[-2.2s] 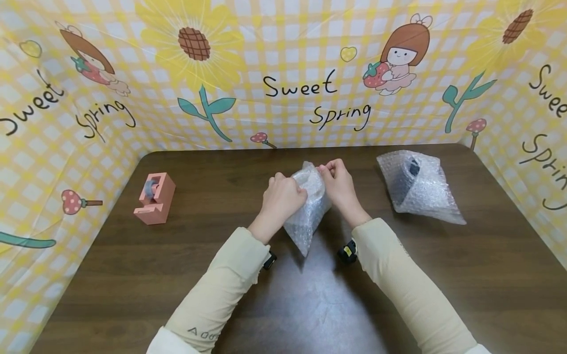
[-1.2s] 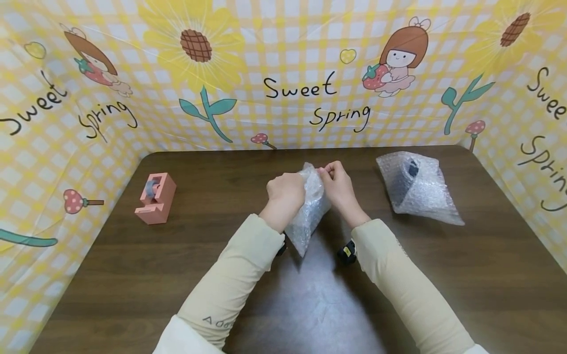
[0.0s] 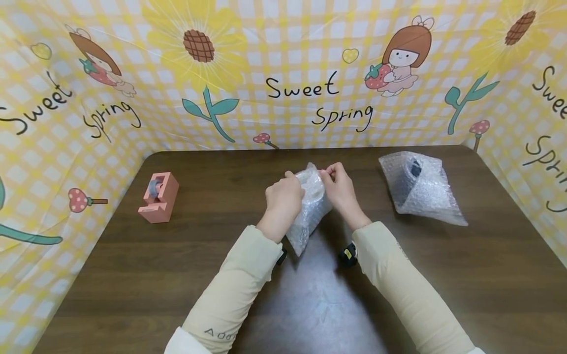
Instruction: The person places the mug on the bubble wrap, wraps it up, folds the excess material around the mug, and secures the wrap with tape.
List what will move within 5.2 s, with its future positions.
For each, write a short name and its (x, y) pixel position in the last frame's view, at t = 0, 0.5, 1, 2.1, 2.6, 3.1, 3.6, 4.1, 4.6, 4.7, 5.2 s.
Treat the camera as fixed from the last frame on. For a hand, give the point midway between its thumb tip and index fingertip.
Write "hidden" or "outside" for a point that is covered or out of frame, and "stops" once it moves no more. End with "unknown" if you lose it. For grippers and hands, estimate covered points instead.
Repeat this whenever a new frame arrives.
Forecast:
left hand: (287, 185) (290, 195) (291, 189) (291, 189) (290, 193) (282, 194) (285, 196) (289, 183) (304, 177) stops

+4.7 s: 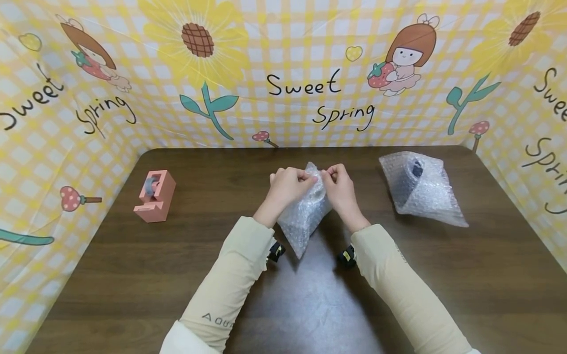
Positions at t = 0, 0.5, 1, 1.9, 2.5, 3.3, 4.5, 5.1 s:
left hand: (305, 178) (304, 179) (302, 181) (286, 183) (289, 189) (285, 188) (281, 180) (279, 173)
right hand: (315, 173) (314, 172) (312, 172) (308, 175) (308, 175) (309, 175) (318, 174) (317, 188)

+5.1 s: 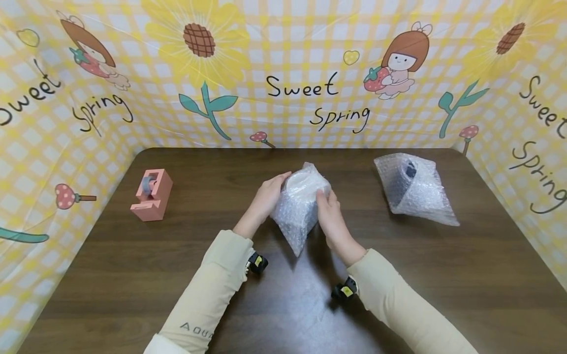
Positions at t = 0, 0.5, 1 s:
bubble-wrapped white mug: (299, 205) (299, 204) (333, 192)
left hand: (277, 173) (281, 174) (303, 168)
right hand: (314, 188) (313, 184) (339, 169)

